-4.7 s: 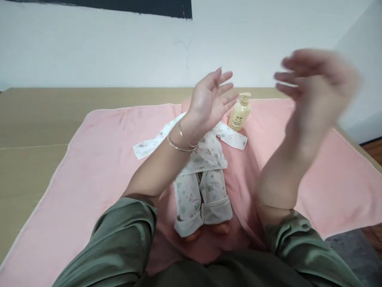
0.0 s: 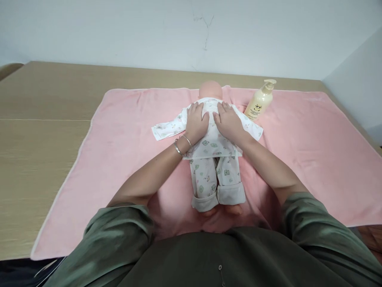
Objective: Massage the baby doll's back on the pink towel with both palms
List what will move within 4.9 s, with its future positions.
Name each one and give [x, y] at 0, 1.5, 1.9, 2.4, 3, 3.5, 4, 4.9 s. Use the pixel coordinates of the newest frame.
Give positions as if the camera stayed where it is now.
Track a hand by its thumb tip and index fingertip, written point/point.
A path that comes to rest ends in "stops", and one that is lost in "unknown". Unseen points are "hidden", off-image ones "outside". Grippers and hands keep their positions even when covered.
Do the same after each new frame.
left hand: [207, 113]/[205, 104] [206, 109]/[207, 109] [209, 114]/[211, 114] [208, 113]/[207, 106] [210, 116]/[207, 106] [207, 111]/[208, 104] stops
right hand: [214, 114]/[218, 103] [212, 115]/[213, 109] [213, 112]/[216, 104] [213, 112]/[215, 101] [213, 111]/[215, 102] [213, 110]/[216, 101] [213, 111]/[216, 101] [212, 117]/[211, 109]

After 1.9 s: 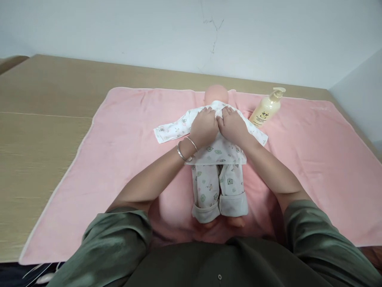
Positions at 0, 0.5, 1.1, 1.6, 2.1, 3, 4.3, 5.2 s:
left hand: [215, 119]/[217, 118] [214, 117]/[213, 110] [216, 120]/[213, 110] [213, 116]/[214, 108] [214, 117]/[213, 108] [213, 117]/[211, 107] [217, 120]/[213, 112] [214, 115]/[213, 107]

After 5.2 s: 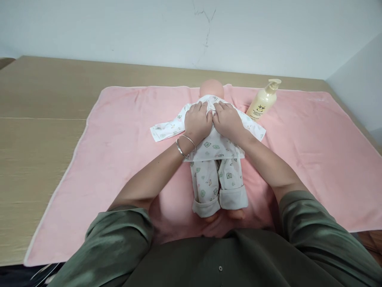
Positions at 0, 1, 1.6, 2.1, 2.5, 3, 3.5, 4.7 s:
left hand: [210, 110]/[208, 103] [211, 112]/[207, 104] [208, 112]/[206, 104] [207, 112]/[207, 104] [207, 113]/[208, 104] [215, 97]/[220, 92] [245, 62]/[258, 72] [227, 78]/[244, 81]
right hand: [216, 113]/[213, 107] [215, 113]/[213, 106] [218, 108]/[214, 96] [214, 113]/[208, 102] [214, 115]/[207, 104] [257, 80]/[255, 65] [266, 82]/[258, 79] [265, 86]/[257, 89]

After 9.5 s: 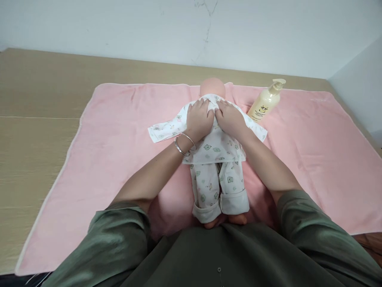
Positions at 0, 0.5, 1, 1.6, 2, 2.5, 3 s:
left hand: [209, 110]/[209, 101] [210, 112]/[210, 102] [215, 116]/[214, 106] [212, 112]/[213, 106] stops

